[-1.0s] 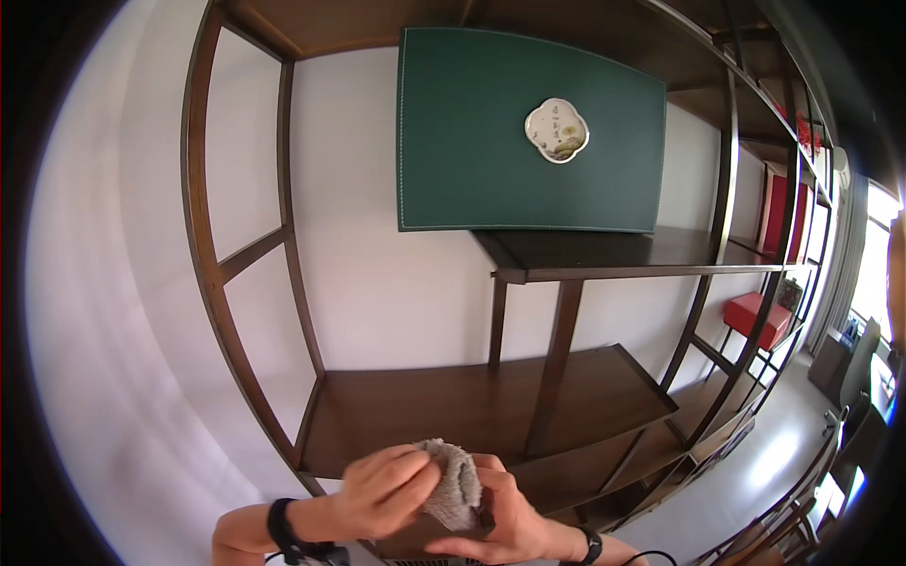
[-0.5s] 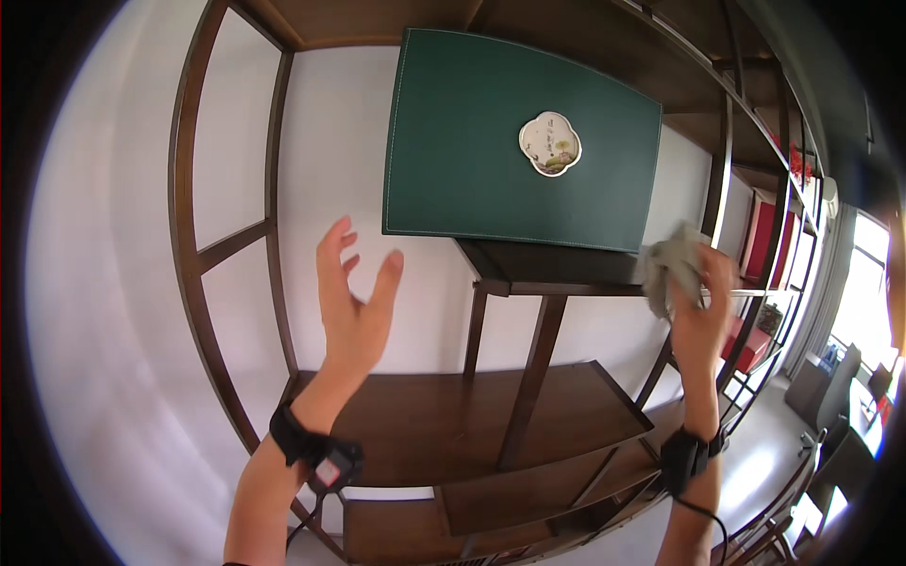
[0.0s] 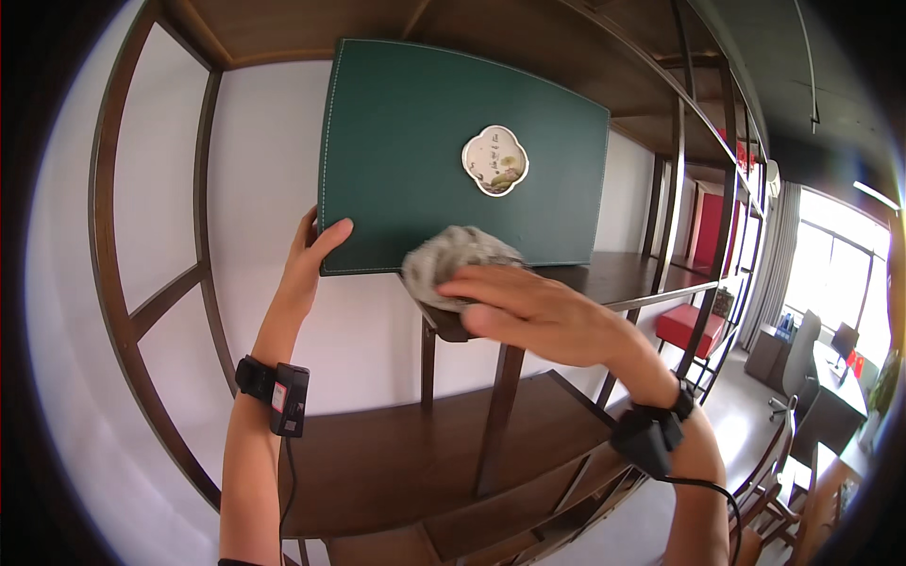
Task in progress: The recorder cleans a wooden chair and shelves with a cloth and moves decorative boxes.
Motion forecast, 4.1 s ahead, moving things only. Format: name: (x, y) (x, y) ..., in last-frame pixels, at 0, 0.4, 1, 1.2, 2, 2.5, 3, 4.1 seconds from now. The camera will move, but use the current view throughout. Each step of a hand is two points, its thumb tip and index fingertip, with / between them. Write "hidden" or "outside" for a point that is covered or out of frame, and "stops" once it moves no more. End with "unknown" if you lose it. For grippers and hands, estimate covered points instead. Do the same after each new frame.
green leather box: (470, 164) (467, 164) (460, 162) (466, 163) (485, 159) (482, 169) (488, 163) (596, 187)
gray cleaning cloth: (456, 263) (583, 261) (571, 261) (573, 262) (591, 256) (622, 272) (617, 280) (587, 331)
left hand: (343, 220)/(342, 209) (330, 227)/(340, 213) (350, 217)/(303, 200) (351, 214)/(322, 186) (357, 225)/(320, 169) (324, 213)/(331, 195) (330, 202)/(350, 195) (490, 256)/(469, 194)
right hand: (462, 326)/(447, 296) (585, 292)/(580, 274) (580, 286)/(573, 276) (581, 288)/(574, 277) (594, 237)/(586, 236) (617, 221)/(617, 246) (611, 228)/(621, 247) (605, 264)/(607, 283)

